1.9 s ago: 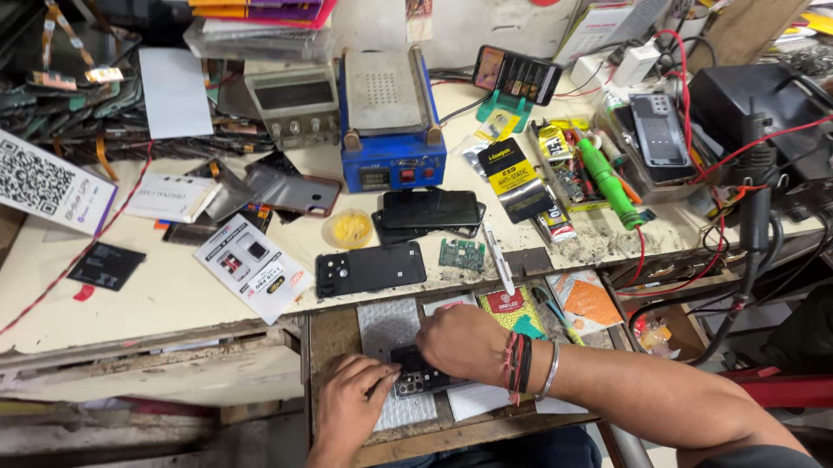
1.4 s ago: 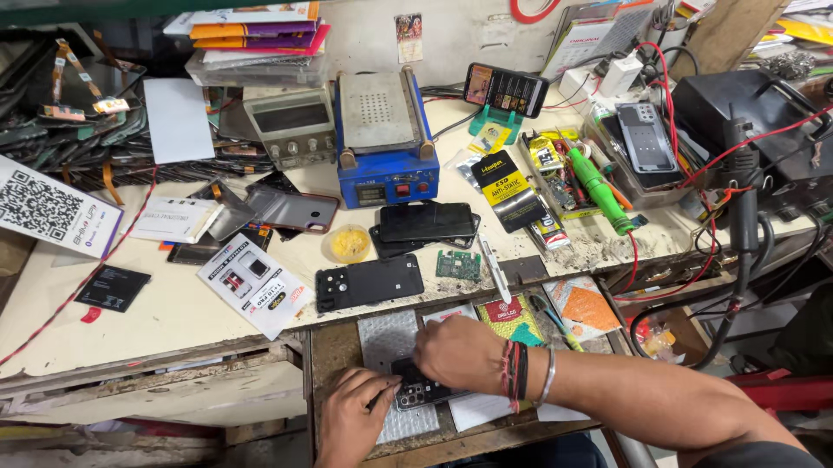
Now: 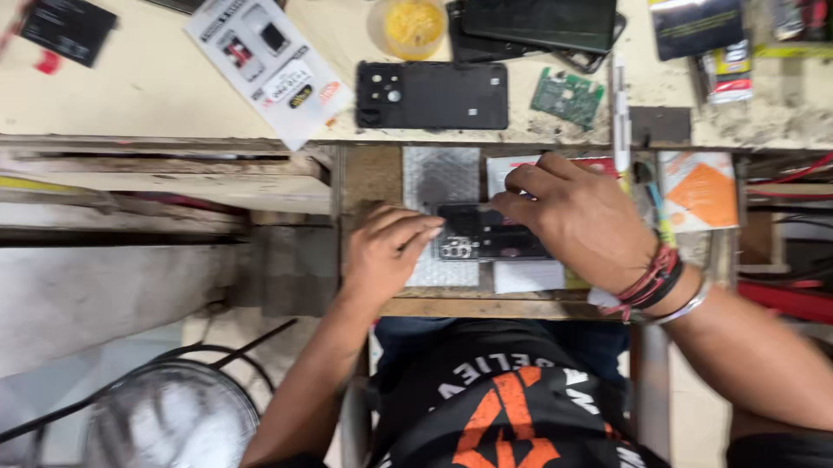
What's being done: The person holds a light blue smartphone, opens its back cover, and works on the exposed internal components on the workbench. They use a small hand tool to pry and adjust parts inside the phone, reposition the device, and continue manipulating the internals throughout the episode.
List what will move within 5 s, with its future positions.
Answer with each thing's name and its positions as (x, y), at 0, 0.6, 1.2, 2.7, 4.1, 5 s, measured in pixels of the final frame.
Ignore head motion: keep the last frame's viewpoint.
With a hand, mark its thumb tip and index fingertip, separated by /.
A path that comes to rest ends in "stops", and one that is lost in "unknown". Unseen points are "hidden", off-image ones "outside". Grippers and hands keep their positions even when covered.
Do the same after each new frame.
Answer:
small blue precision screwdriver: (495, 205) (478, 216) (531, 234) (566, 238) (478, 203) hidden
left hand: (436, 227)/(435, 219) (441, 223)/(441, 212) (428, 205)/(436, 194) (458, 256)/(454, 190) (468, 269)/(451, 190) (462, 261)/(447, 191)
right hand: (529, 220)/(500, 206) (490, 219)/(487, 204) (535, 238)/(533, 225) (572, 244)/(574, 228) (497, 206)/(490, 202) (482, 203)/(474, 194)

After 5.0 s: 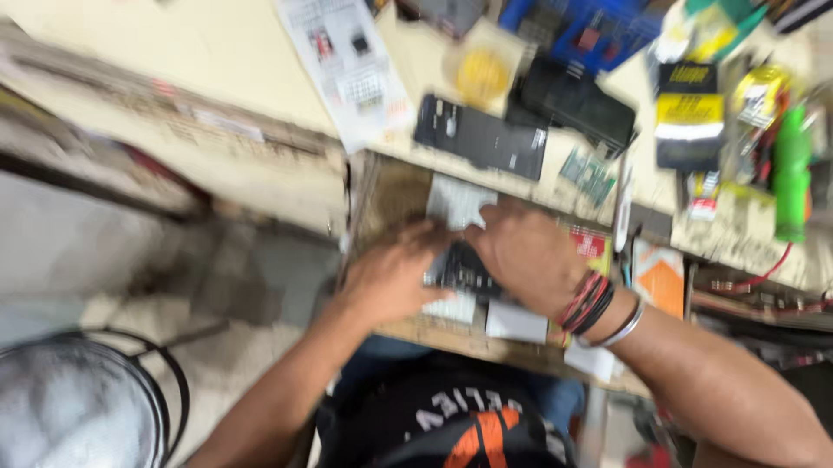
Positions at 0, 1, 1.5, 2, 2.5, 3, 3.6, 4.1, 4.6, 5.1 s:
left hand: (450, 300)/(452, 231) (448, 284)/(445, 212) (446, 288)/(445, 211) (444, 287)/(443, 209) (445, 287)/(446, 208) (446, 285)/(439, 211) (445, 284)/(439, 209) (446, 285)/(440, 209) (444, 286)/(438, 210) (442, 284)/(432, 209)
right hand: (489, 250)/(481, 240) (471, 228)/(473, 224) (470, 237)/(474, 232) (465, 235)/(473, 230) (465, 236)/(475, 233) (463, 235)/(470, 232) (457, 230)/(467, 229) stops

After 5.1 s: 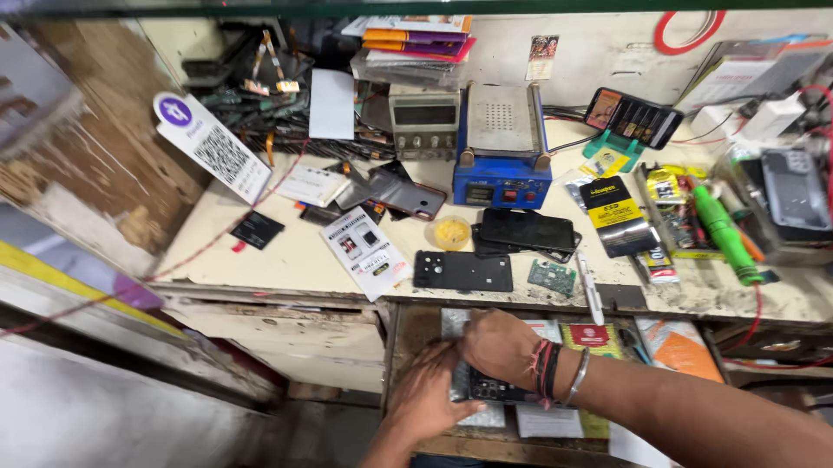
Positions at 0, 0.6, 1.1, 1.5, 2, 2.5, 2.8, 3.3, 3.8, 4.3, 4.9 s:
opened smartphone with exposed internals: (505, 383) (506, 388) (508, 388) (505, 384) (510, 391) (522, 393) stops
left hand: (482, 407)/(457, 342) (480, 411)/(456, 346) (480, 411)/(456, 348) (479, 408)/(455, 345) (487, 419)/(463, 355) (492, 426)/(474, 354) (494, 426)/(475, 354) (495, 429)/(475, 352) (469, 389)/(468, 386) (459, 385)/(470, 377) (475, 399)/(477, 394)
right hand: (482, 357)/(487, 350) (477, 359)/(483, 353) (482, 362)/(488, 357) (475, 357)/(480, 352) (491, 368)/(488, 360) (504, 364)/(490, 354) (509, 365)/(503, 358) (523, 370)/(500, 358) (508, 381)/(509, 371) (512, 379)/(508, 370) (504, 382)/(499, 377)

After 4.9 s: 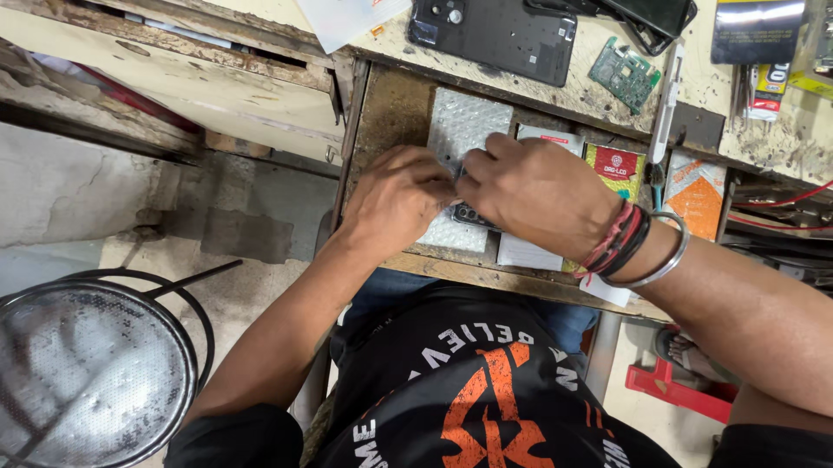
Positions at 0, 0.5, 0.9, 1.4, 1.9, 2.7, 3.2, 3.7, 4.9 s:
small blue precision screwdriver: hidden hidden hidden hidden hidden hidden hidden (497, 181) (523, 198)
left hand: (450, 198)/(454, 193) (456, 202)/(454, 192) (453, 199)/(451, 190) (450, 199)/(450, 192) (452, 199)/(450, 191) (453, 201)/(446, 193) (443, 183)/(446, 174) (444, 179)/(446, 169) (453, 159)/(451, 149)
right hand: (500, 191)/(495, 184) (495, 192)/(500, 186) (493, 192)/(497, 186) (493, 191)/(496, 179) (494, 191)/(491, 178) (500, 195)/(493, 183) (506, 199)/(490, 184) (511, 190)/(503, 176) (529, 207)/(533, 192)

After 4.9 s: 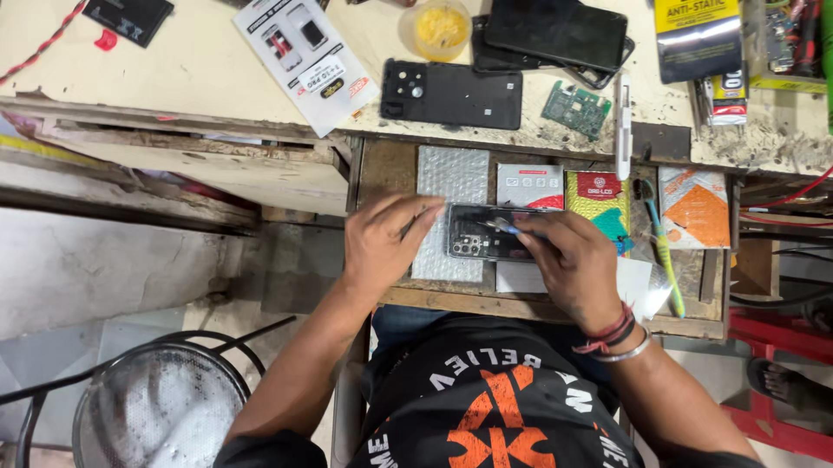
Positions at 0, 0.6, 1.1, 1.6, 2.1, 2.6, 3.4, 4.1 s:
small blue precision screwdriver: (513, 229) (543, 245) (554, 252) (769, 241) (733, 242) (523, 253) hidden hidden
left hand: (438, 204)/(436, 196) (447, 97)/(471, 73) (465, 240)/(465, 190) (250, 320)/(199, 193) (340, 299)/(276, 210) (468, 274)/(466, 201) (468, 264)/(466, 200) (453, 251)/(460, 188)
right hand: (520, 236)/(521, 223) (553, 252)/(556, 242) (554, 259)/(554, 244) (802, 245)/(778, 208) (727, 239)/(716, 227) (548, 262)/(529, 246) (509, 299)/(496, 275) (488, 272)/(494, 257)

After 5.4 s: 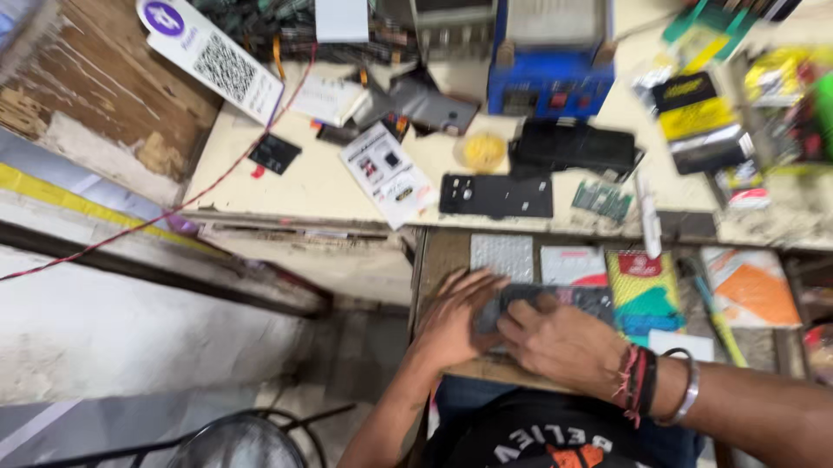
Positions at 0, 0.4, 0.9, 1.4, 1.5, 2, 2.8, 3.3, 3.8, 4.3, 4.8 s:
small blue precision screwdriver: hidden hidden hidden hidden hidden hidden (565, 324) (550, 331) (548, 326) (547, 322) (580, 324)
left hand: (501, 337)/(504, 280) (510, 336)/(512, 279) (512, 334)/(512, 278) (515, 347)/(515, 288) (515, 349)/(517, 290) (521, 354)/(520, 291) (521, 352)/(524, 301) (522, 350)/(524, 299) (523, 350)/(523, 297) (524, 351)/(526, 299) (522, 345)/(523, 340)
right hand: (534, 348)/(532, 335) (541, 337)/(545, 325) (547, 335)/(548, 323) (557, 350)/(552, 338) (556, 352)/(544, 340) (566, 350)/(553, 337) (587, 343)/(561, 329) (580, 358)/(555, 338) (563, 356)/(562, 346) (580, 351)/(546, 332) (589, 330)/(582, 318)

